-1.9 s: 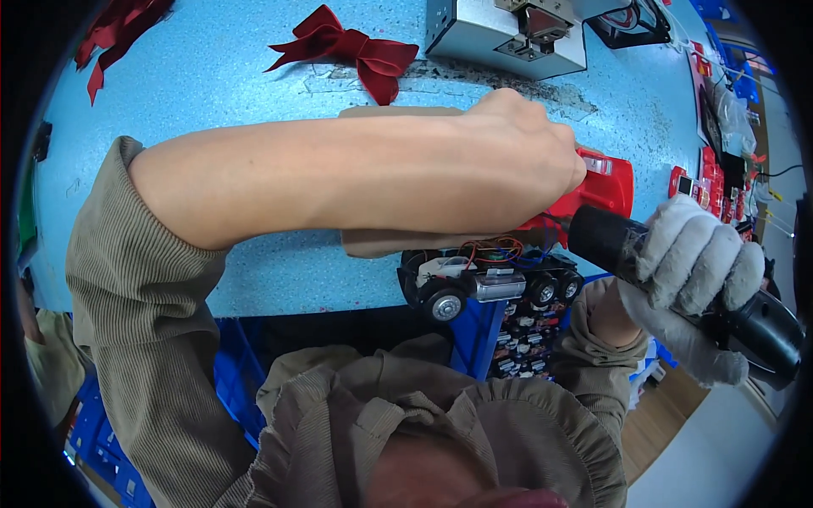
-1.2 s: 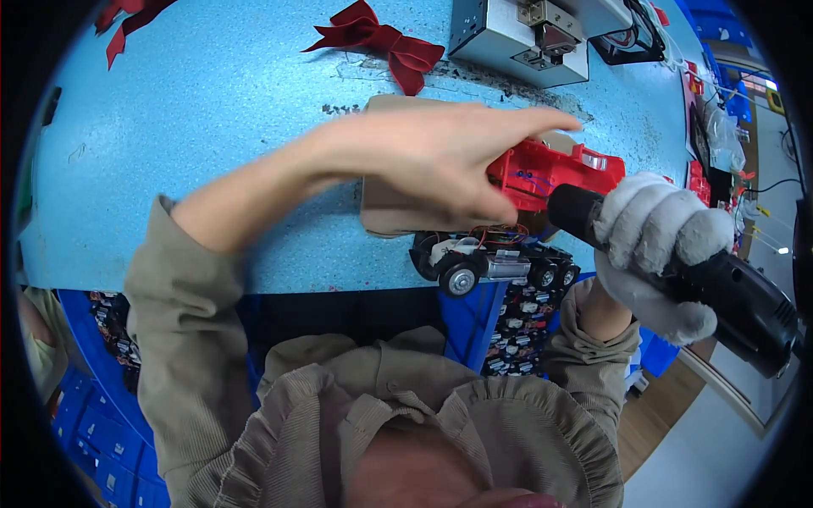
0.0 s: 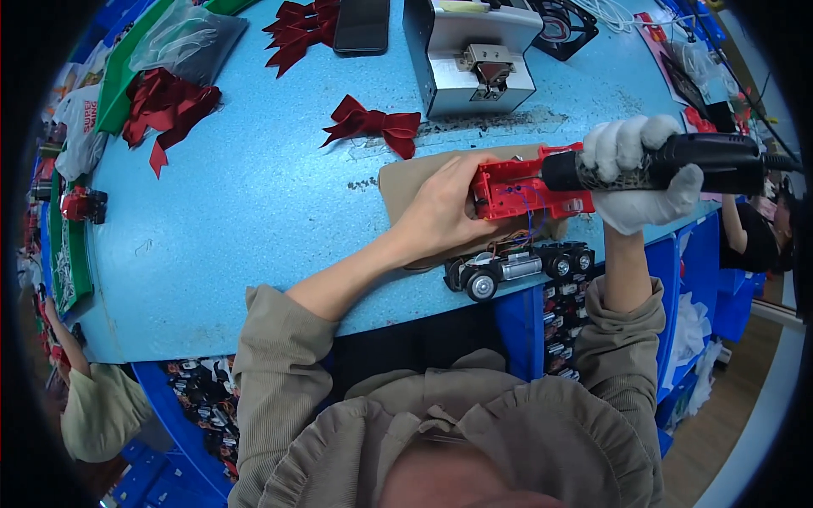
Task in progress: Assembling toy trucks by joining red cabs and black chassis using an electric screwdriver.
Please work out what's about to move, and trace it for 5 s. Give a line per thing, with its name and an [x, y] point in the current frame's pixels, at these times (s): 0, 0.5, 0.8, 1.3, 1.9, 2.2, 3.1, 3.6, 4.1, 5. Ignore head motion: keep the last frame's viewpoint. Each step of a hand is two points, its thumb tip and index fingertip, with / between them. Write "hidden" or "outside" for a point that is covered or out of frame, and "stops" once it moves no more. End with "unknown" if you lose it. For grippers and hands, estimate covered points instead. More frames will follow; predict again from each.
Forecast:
black electric screwdriver: [654, 165] [622, 136] [605, 118] [710, 143] [595, 197] stops
red toy truck cab: [527, 188] [498, 189] [511, 204] [542, 197] [546, 220] [404, 229] [97, 247] stops
black toy truck chassis: [518, 267] [518, 267] [518, 267] [518, 267] [523, 272] [423, 307] [123, 247] stops
red toy truck cab: [677, 157] [677, 157] [677, 157] [677, 157] [677, 157] [677, 157] [677, 157] [686, 151] [655, 117] [540, 186]
left hand: [505, 219]/[501, 164] [510, 224]/[504, 157] [514, 221]/[505, 164] [523, 217]/[510, 163] [524, 244]/[516, 172] [381, 280]/[390, 233] [250, 295]/[229, 268] [275, 287]/[251, 261] [275, 280]/[254, 256] [259, 279]/[246, 254]
right hand: [699, 185]/[653, 144] [615, 154]/[596, 122] [588, 124]/[579, 98] [699, 137]/[696, 122] [571, 246]/[578, 228] [482, 316]/[484, 317] [646, 157]/[651, 143] [657, 139]/[657, 128] [658, 138]/[686, 113] [593, 281]/[603, 279]

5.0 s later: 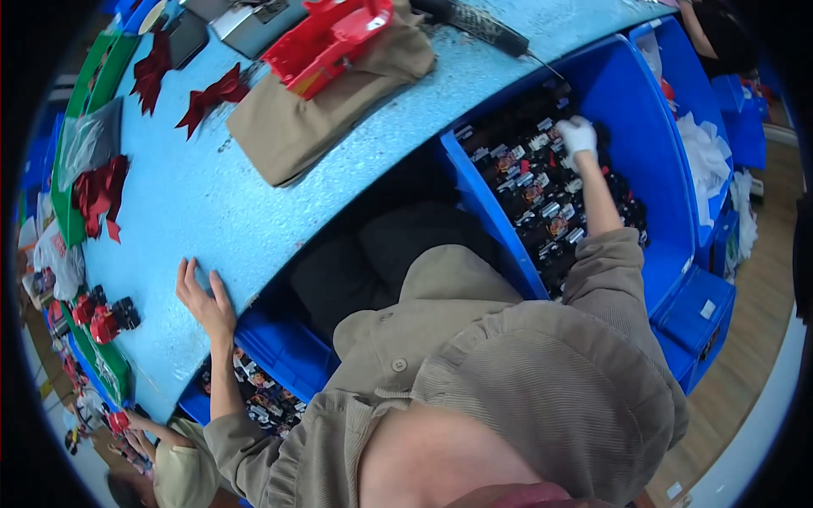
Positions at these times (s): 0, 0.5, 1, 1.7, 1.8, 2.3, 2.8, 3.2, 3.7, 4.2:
black electric screwdriver: [476, 23] [476, 23] [476, 23] [476, 23] [476, 23] [459, 10] outside outside outside outside
red toy truck cab: [328, 42] [328, 42] [328, 42] [328, 42] [328, 42] [328, 42] [328, 42] [328, 42] [362, 24] [354, 30]
black toy truck chassis: hidden hidden [594, 214] [383, 188] [371, 158] [375, 127] stops
left hand: [209, 273]/[192, 260] [207, 277]/[189, 264] [211, 269]/[190, 257] [272, 157]/[266, 152] [250, 153]/[248, 148] [241, 141]/[243, 134] [266, 33]/[265, 18] [301, 42]/[302, 25] [332, 71]/[330, 53] [326, 68]/[323, 68]
right hand: [560, 122]/[573, 116] [541, 218]/[579, 195] [606, 199]/[594, 180] [426, 179]/[352, 171] [405, 144]/[343, 139] [436, 13]/outside outside outside outside unknown

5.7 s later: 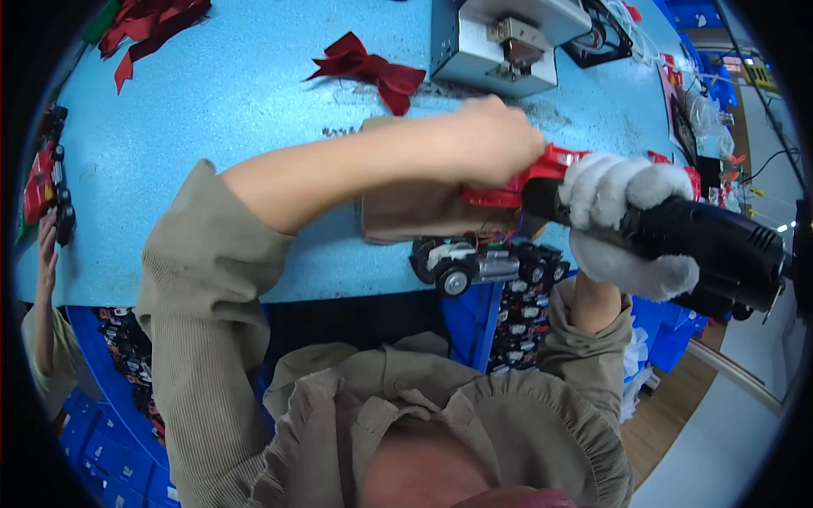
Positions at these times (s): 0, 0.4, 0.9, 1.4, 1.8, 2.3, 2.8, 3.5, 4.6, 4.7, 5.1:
black electric screwdriver: [654, 235] [704, 203] [675, 60] [671, 195] [671, 190] [657, 155] [579, 162] [569, 205] stops
red toy truck cab: [533, 178] [547, 192] [540, 179] [529, 178] [529, 180] [513, 179] [540, 177] [226, 237] [50, 142] stops
black toy truck chassis: [489, 264] [489, 264] [489, 264] [489, 264] [489, 264] [489, 264] [489, 264] [327, 271] [77, 150] stops
red toy truck cab: hidden hidden [665, 180] [665, 180] [665, 180] [665, 180] [665, 180] [665, 180] [660, 153] [649, 154] [548, 140]
left hand: [497, 175]/[511, 155] [480, 213]/[505, 145] [473, 205]/[498, 136] [477, 204]/[502, 133] [476, 206]/[501, 134] [478, 202]/[500, 139] [479, 196]/[496, 134] [271, 298]/[286, 264] [276, 251]/[294, 219] [488, 224]/[505, 176] [537, 193]/[557, 144]
right hand: [694, 312]/[650, 194] [758, 264]/[722, 178] [714, 73]/[646, 35] [716, 257]/[678, 176] [715, 241]/[668, 165] [662, 197]/[627, 148] [573, 186]/[589, 183] [336, 339]/[314, 349] [663, 175]/[667, 173] [650, 186]/[652, 164] [574, 352]/[581, 348]

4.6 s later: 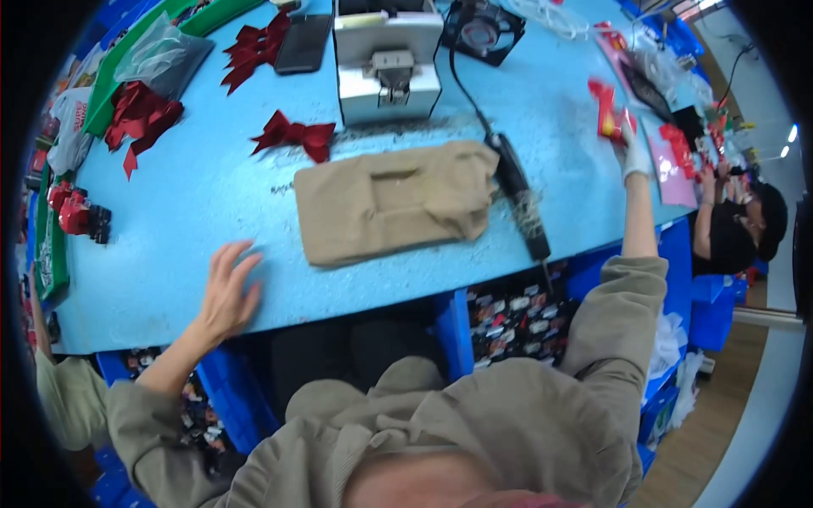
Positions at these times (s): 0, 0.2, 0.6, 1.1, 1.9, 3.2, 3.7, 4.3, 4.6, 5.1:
black electric screwdriver: [521, 197] [521, 197] [521, 197] [521, 197] [521, 197] [614, 70] outside [566, 163] [541, 148] [514, 153]
red toy truck cab: [607, 112] [567, 108] [422, 133] [429, 167] [430, 163] [448, 169] [451, 168] [449, 164] [449, 159] [408, 165]
black toy truck chassis: hidden hidden hidden [545, 382] [413, 262] stops
left hand: [250, 290]/[255, 260] [397, 225]/[391, 178] [427, 182]/[427, 132] [412, 204]/[432, 149] [307, 204]/[306, 197] [411, 183]/[410, 168] [409, 180]/[407, 172] [407, 179]/[414, 161] [411, 177]/[415, 160] [391, 204]/[404, 139]
right hand: [616, 130]/[623, 128] [576, 136]/[574, 114] [587, 346]/[596, 341] [531, 391]/[551, 382] [465, 260]/[435, 227] [670, 37]/[662, 43] outside [591, 128]/[572, 149] [533, 120]/[517, 67] [434, 135]/[449, 112]

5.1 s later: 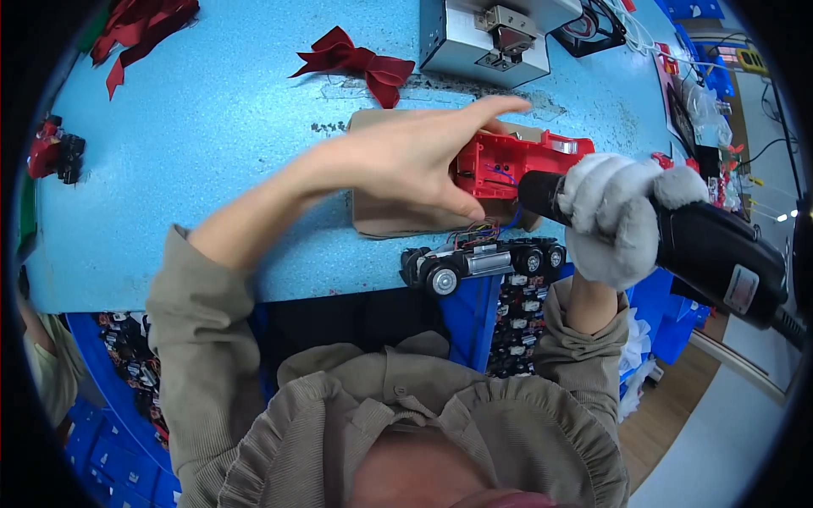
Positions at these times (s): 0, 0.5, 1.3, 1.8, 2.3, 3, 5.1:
black electric screwdriver: [661, 235] [676, 15] [672, 194] [657, 148] [638, 183] [578, 183] [582, 202]
red toy truck cab: [521, 165] [529, 177] [525, 176] [500, 179] [502, 176] [540, 183] [70, 186]
left hand: [487, 200]/[516, 129] [484, 208]/[500, 145] [482, 207]/[494, 145] [495, 212]/[507, 138] [490, 195]/[490, 131] [500, 202]/[491, 127] [264, 264]/[267, 239]
right hand: [630, 201]/[651, 186] [677, 0]/[651, 7] [675, 180]/[696, 132] [587, 118]/[616, 100] [590, 133]/[623, 117] [590, 193]/[590, 180] [659, 177]/[670, 130]

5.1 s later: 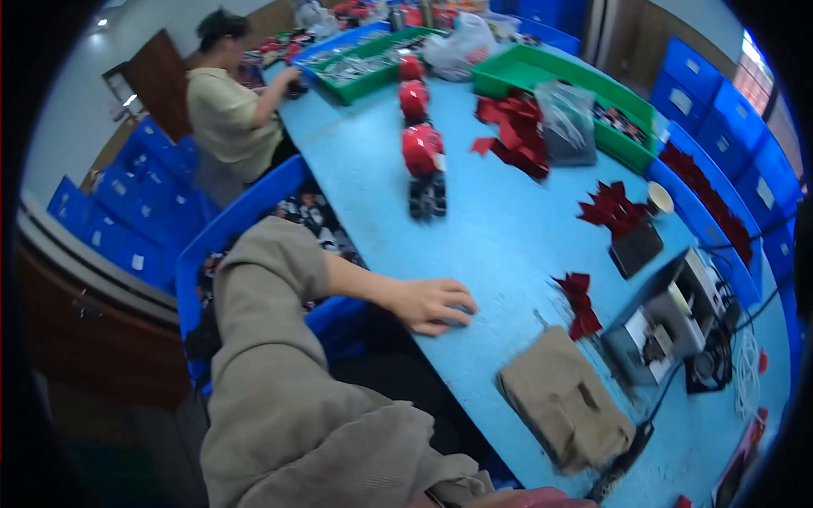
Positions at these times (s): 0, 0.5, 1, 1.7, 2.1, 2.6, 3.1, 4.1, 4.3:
black electric screwdriver: [622, 460] [622, 460] [622, 460] [622, 460] [622, 460] [622, 460] [622, 460] [654, 504] [706, 504]
red toy truck cab: hidden outside [561, 469] [608, 441] [608, 440] [608, 440] [608, 440] [612, 444] [611, 446]
black toy truck chassis: hidden hidden hidden hidden outside outside outside [538, 463] [538, 463]
left hand: [454, 329]/[475, 325] [467, 329]/[489, 328] [518, 481]/[577, 451] [581, 432]/[639, 415] [566, 415]/[616, 397] [510, 455]/[576, 449] [473, 484]/[481, 477] [608, 416]/[610, 415] [601, 422]/[605, 421]
right hand: [668, 469]/[695, 457] outside [512, 502]/[550, 503] outside outside outside outside [655, 495]/[668, 492] unknown

